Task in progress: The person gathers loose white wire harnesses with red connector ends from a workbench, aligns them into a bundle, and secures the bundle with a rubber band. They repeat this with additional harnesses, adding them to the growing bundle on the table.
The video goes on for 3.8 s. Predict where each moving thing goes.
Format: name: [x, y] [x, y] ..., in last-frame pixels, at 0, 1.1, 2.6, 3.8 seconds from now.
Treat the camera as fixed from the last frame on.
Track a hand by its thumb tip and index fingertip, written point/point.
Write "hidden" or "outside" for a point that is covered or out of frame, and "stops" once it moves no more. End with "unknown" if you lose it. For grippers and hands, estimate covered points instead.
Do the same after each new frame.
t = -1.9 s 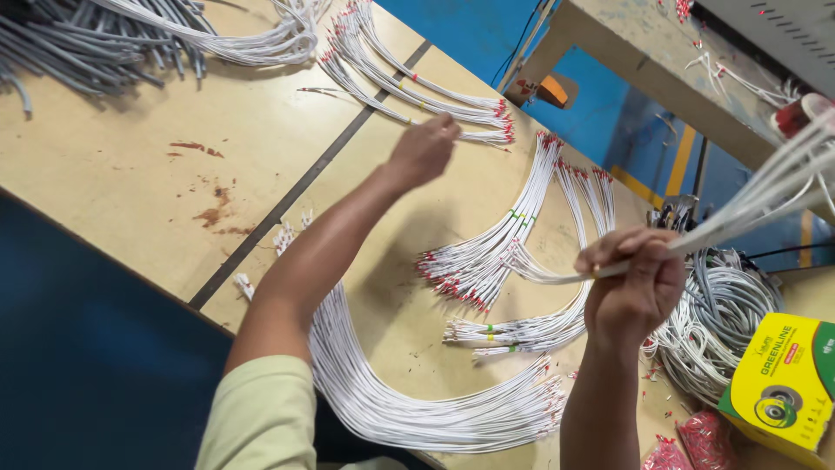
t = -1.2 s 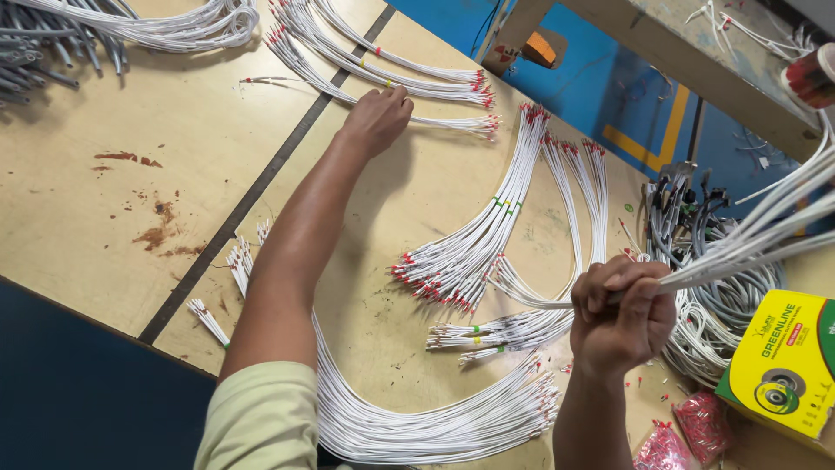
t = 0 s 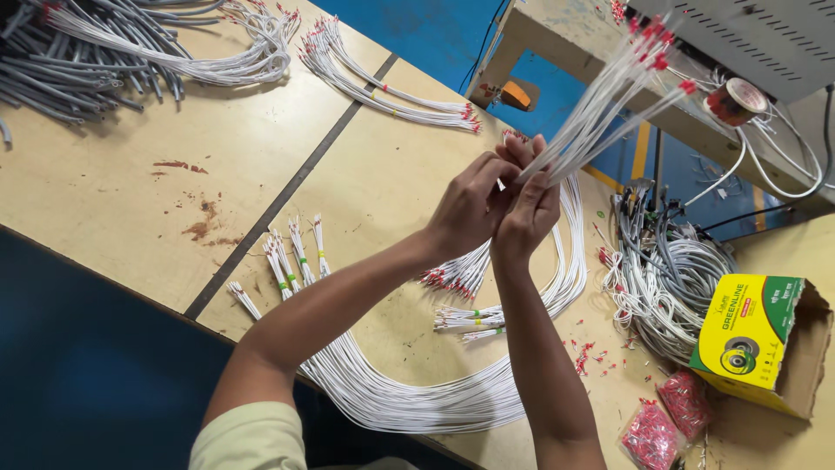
thick white wire bundle with red ends and yellow band: [528, 183] [581, 157] [566, 178] [568, 181]
left hand: [513, 188]/[515, 175] [390, 98]/[392, 92] [401, 91]/[396, 94] [384, 98]/[383, 96]
right hand: [547, 175]/[538, 141] [613, 145]/[586, 158] [577, 172]/[561, 179] [575, 177]/[559, 186]

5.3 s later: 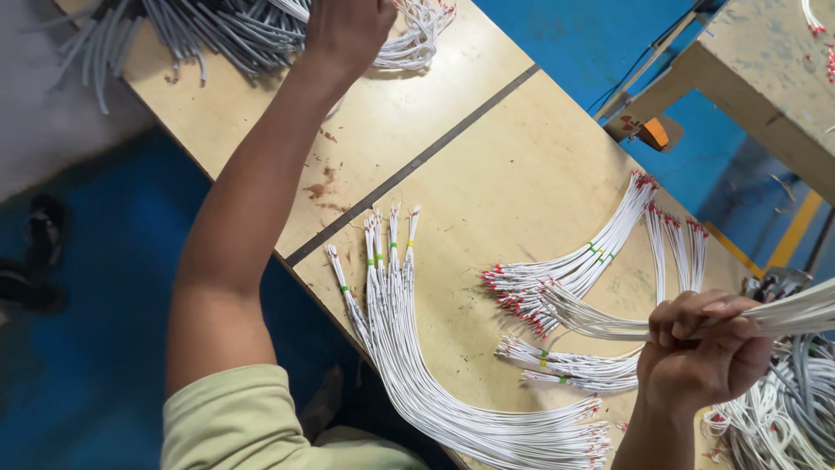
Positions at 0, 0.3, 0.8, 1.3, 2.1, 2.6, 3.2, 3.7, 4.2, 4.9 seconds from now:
thick white wire bundle with red ends and yellow band: [718, 325] [726, 328] [748, 335] [734, 301] [685, 258] [678, 261] [669, 259] [664, 260] stops
white wire bunch with red and yellow bands: [352, 26] [363, 34] [436, 94] [444, 89] [423, 94] stops
left hand: [387, 1]/[373, 7] [375, 23]/[375, 11] [448, 75]/[446, 73] [456, 72]/[452, 68] [448, 81]/[442, 80] [446, 77]/[441, 77] [441, 76]/[436, 73] [449, 83]/[450, 76] [455, 78]/[455, 76] [452, 84]/[456, 80]
right hand: [753, 325]/[704, 326] [765, 325]/[714, 328] [786, 334]/[738, 330] [783, 305]/[741, 308] [726, 254]/[680, 258] [723, 253]/[682, 256] [703, 251]/[669, 253] [701, 253]/[667, 257] [700, 252]/[668, 253] [694, 252]/[660, 253]

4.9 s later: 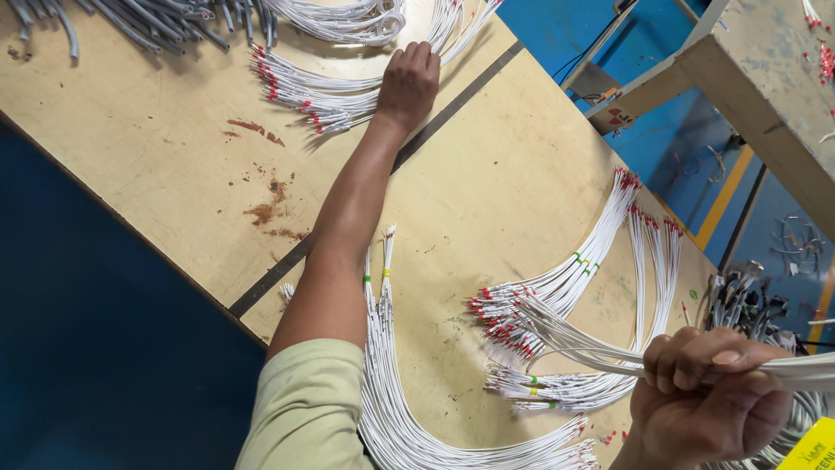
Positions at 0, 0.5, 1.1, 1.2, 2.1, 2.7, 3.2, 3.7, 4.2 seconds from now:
thick white wire bundle with red ends and yellow band: [724, 372] [724, 370] [720, 362] [714, 360] [717, 360] [701, 354] [693, 350] [690, 345] [683, 340]
white wire bunch with red and yellow bands: [391, 85] [397, 83] [411, 74] [409, 75] [410, 76] [395, 74] stops
left hand: [424, 74]/[429, 69] [444, 82]/[438, 70] [450, 59]/[455, 58] [450, 58]/[456, 58] [462, 59]/[454, 58] [410, 65]/[399, 58] [415, 50]/[407, 50] [416, 51]/[407, 47] [418, 44]/[410, 42]
right hand: [773, 375]/[719, 360] [773, 373]/[723, 356] [772, 364]/[722, 352] [759, 364]/[717, 353] [763, 359]/[713, 353] [744, 357]/[703, 340] [738, 354]/[694, 336] [732, 351]/[691, 333] [726, 343]/[682, 328]

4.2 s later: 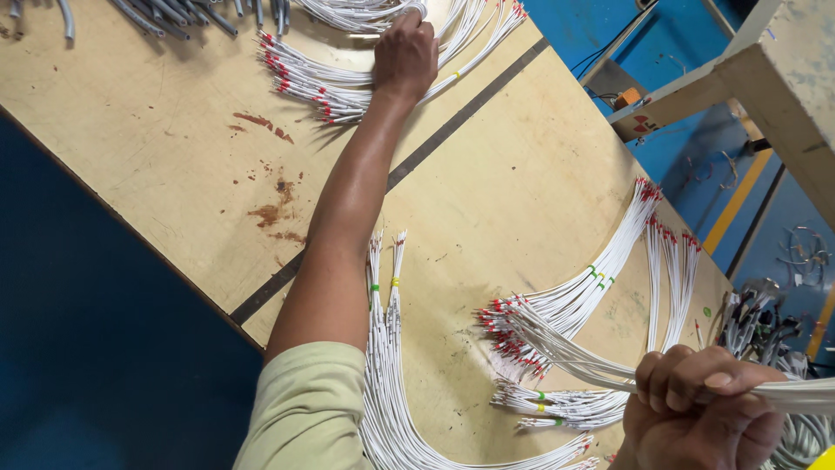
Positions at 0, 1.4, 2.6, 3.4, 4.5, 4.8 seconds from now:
thick white wire bundle with red ends and yellow band: [715, 392] [498, 137] [459, 102] [444, 109] [446, 140] [446, 140]
banded white wire bundle with red ends: [591, 269] hidden hidden hidden [588, 296] [591, 300]
left hand: [437, 40]/[427, 38] [372, 162]/[375, 157] [390, 127]/[388, 120] [416, 180]/[405, 144] [592, 290]/[586, 274] [601, 292]/[588, 277]
right hand: [765, 403]/[714, 378] [577, 81]/[564, 89] [475, 65]/[477, 82] [580, 234]/[593, 211] outside outside/[648, 467]

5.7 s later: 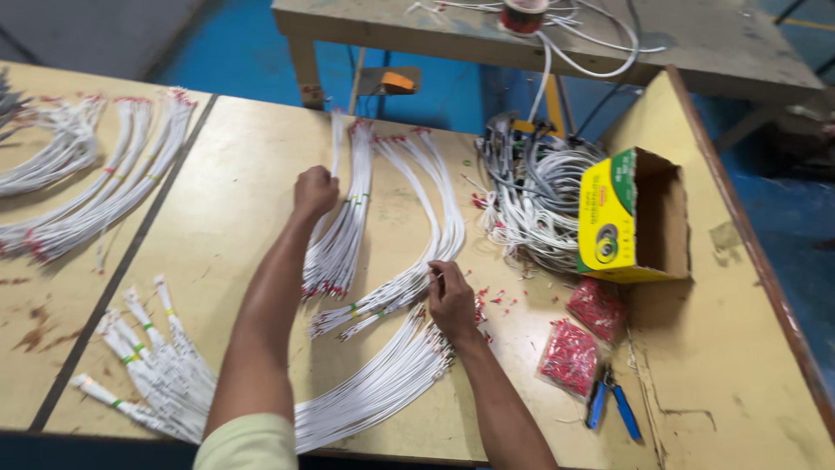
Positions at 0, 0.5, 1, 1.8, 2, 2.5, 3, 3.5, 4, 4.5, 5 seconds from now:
banded white wire bundle with red ends: [326, 198] [279, 180] [11, 176] [141, 182] stops
white wire bundle with red ends and green band: [351, 200] [351, 200] [351, 200] [351, 200] [351, 200] [351, 200] [350, 199] [344, 197] [329, 190] [317, 198] [289, 216]
left hand: [339, 174]/[332, 178] [297, 158]/[291, 160] [43, 124]/[49, 145] [162, 178]/[163, 167] [165, 178]/[165, 166] [168, 174]/[164, 164] [350, 188]/[340, 185] [344, 187]/[344, 183] [337, 175]/[325, 173] [324, 188]/[317, 178] [298, 210]/[293, 200]

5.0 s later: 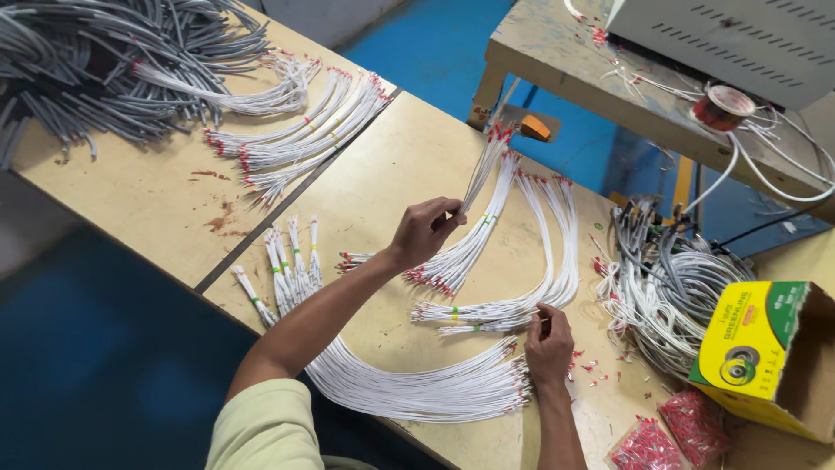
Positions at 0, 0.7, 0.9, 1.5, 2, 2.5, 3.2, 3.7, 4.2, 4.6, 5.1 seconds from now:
white wire bundle with red ends and green band: [450, 218] [337, 110] [347, 131] [357, 146] [346, 154] stops
white wire bundle with red ends and green band: [487, 217] [487, 217] [487, 217] [487, 217] [487, 217] [486, 218] [472, 210] [466, 180] [348, 119] [355, 147] [358, 154]
left hand: [464, 216]/[464, 206] [354, 91]/[351, 92] [365, 122]/[362, 122] [364, 143]/[366, 136] [454, 185]/[451, 178] [490, 216]/[482, 210] [488, 194]/[480, 192] [481, 172]/[474, 168] [357, 103]/[355, 99] [366, 144]/[365, 139] [366, 157]/[367, 145]

